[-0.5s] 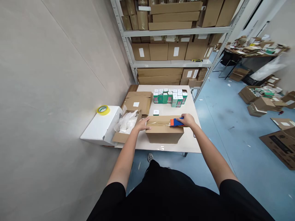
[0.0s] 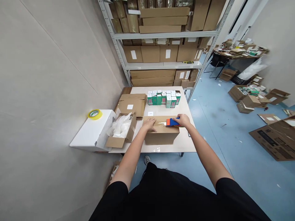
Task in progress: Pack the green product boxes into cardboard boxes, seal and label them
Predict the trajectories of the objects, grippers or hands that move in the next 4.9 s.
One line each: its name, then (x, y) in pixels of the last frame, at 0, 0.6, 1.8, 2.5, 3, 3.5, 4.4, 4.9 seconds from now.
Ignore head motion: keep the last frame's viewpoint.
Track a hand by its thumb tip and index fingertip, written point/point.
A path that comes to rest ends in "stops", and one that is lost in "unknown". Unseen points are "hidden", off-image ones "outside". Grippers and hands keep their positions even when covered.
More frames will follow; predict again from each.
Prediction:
blue and orange tape dispenser: (172, 122) (172, 119) (190, 121) (194, 119) (183, 125) (185, 130) (188, 141) (188, 141)
left hand: (157, 133)/(157, 120) (155, 133)/(156, 119) (156, 131)/(156, 118) (155, 131)/(155, 117) (155, 131)/(155, 117) (153, 131)/(154, 117) (154, 131)/(155, 118) (148, 123)/(145, 123)
right hand: (172, 118)/(177, 120) (171, 117)/(177, 117) (189, 120)/(196, 121) (193, 117)/(200, 119) (183, 125)/(187, 125) unknown

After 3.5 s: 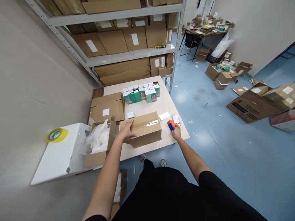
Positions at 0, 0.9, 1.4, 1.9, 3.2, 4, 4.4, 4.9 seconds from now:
blue and orange tape dispenser: (169, 126) (175, 134) stops
brown cardboard shipping box: (143, 129) (142, 131) (142, 131) (145, 130) (155, 126) (149, 124) (148, 127) (147, 128)
left hand: (136, 136)/(133, 121) (137, 136)/(135, 121) (128, 129)/(126, 129) (128, 132)/(122, 128) (143, 138)/(139, 131) (138, 139)/(132, 131) (127, 134)/(123, 126) (138, 141)/(135, 131)

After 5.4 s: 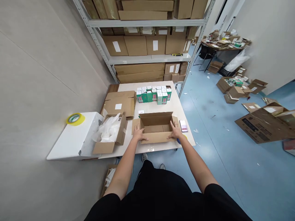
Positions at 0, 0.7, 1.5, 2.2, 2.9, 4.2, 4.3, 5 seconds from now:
brown cardboard shipping box: (156, 128) (156, 126) (158, 129) (146, 132) (142, 132) (142, 135) (145, 134) (161, 130)
piece of white packing material: hidden hidden hidden hidden hidden (131, 122) (137, 123) (160, 132)
left hand: (148, 141)/(145, 130) (149, 139)/(146, 137) (150, 139)/(147, 137) (140, 150)/(137, 146) (134, 151)/(132, 148) (135, 148)/(133, 146) (138, 147)/(136, 145) (152, 142)/(150, 136)
right hand: (167, 140)/(170, 122) (163, 123)/(165, 113) (160, 119)/(162, 118) (127, 130)/(125, 123) (117, 133)/(114, 132) (136, 123)/(135, 124) (143, 125)/(141, 126) (165, 125)/(165, 120)

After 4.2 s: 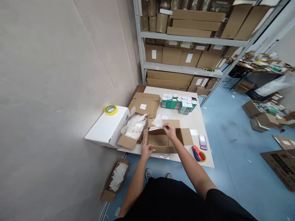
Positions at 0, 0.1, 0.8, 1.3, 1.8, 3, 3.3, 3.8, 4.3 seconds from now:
brown cardboard shipping box: (164, 139) (167, 139) (184, 139) stops
green product box: (165, 118) (165, 118) (165, 118) (165, 118) (165, 120) (159, 114) (162, 117) (181, 133) (171, 137)
piece of white packing material: (157, 124) (163, 127) (180, 141) stops
left hand: (154, 150)/(153, 147) (157, 150)/(156, 147) (172, 149)/(171, 143) (164, 129)/(163, 125) (160, 118)/(160, 116) (149, 110)/(148, 108) (151, 112)/(151, 110) (175, 127)/(173, 122) (170, 152)/(170, 138)
right hand: (164, 127)/(163, 127) (170, 131)/(168, 131) (192, 136)/(191, 131) (176, 124)/(174, 121) (168, 115)/(166, 116) (161, 111)/(162, 111) (167, 113)/(168, 112) (195, 133)/(197, 130) (202, 138)/(203, 134)

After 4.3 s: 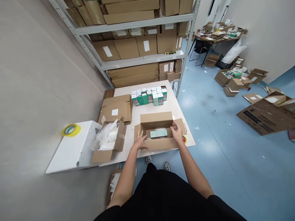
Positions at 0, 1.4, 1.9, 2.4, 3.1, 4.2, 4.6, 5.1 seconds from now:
brown cardboard shipping box: (158, 132) (141, 130) (140, 131) (139, 131) (140, 133) (146, 131) (144, 132) (144, 131)
piece of white packing material: hidden hidden hidden (95, 139) (125, 130) (139, 132) (139, 132) hidden
left hand: (149, 149)/(147, 136) (135, 147)/(134, 141) (130, 143)/(130, 137) (131, 143)/(130, 137) (134, 147)/(133, 145) (133, 152)/(133, 137) (132, 150)/(131, 137) (131, 136)/(119, 133)
right hand: (171, 127)/(173, 122) (112, 140)/(107, 135) (113, 149)/(109, 146) (109, 141)/(108, 143) (138, 133)/(138, 131) (166, 132)/(169, 125) (160, 135)/(157, 132) (160, 132)/(165, 127)

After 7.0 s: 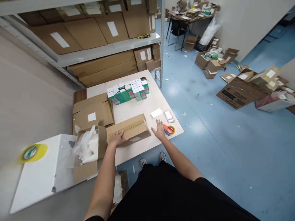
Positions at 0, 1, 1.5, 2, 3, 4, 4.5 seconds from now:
blue and orange tape dispenser: (169, 130) (165, 125) (130, 127) (127, 131) (124, 135) (128, 131) (127, 132)
left hand: (128, 138)/(122, 131) (129, 138)/(122, 130) (130, 139)/(125, 131) (117, 130)/(121, 126) (121, 135)/(122, 134) (111, 126)/(114, 126) (110, 126)/(111, 126)
right hand: (152, 127)/(156, 119) (164, 128)/(166, 124) (130, 133)/(131, 129) (128, 136)/(129, 132) (129, 141)/(129, 136) (129, 135)/(130, 132) (127, 132)/(133, 132)

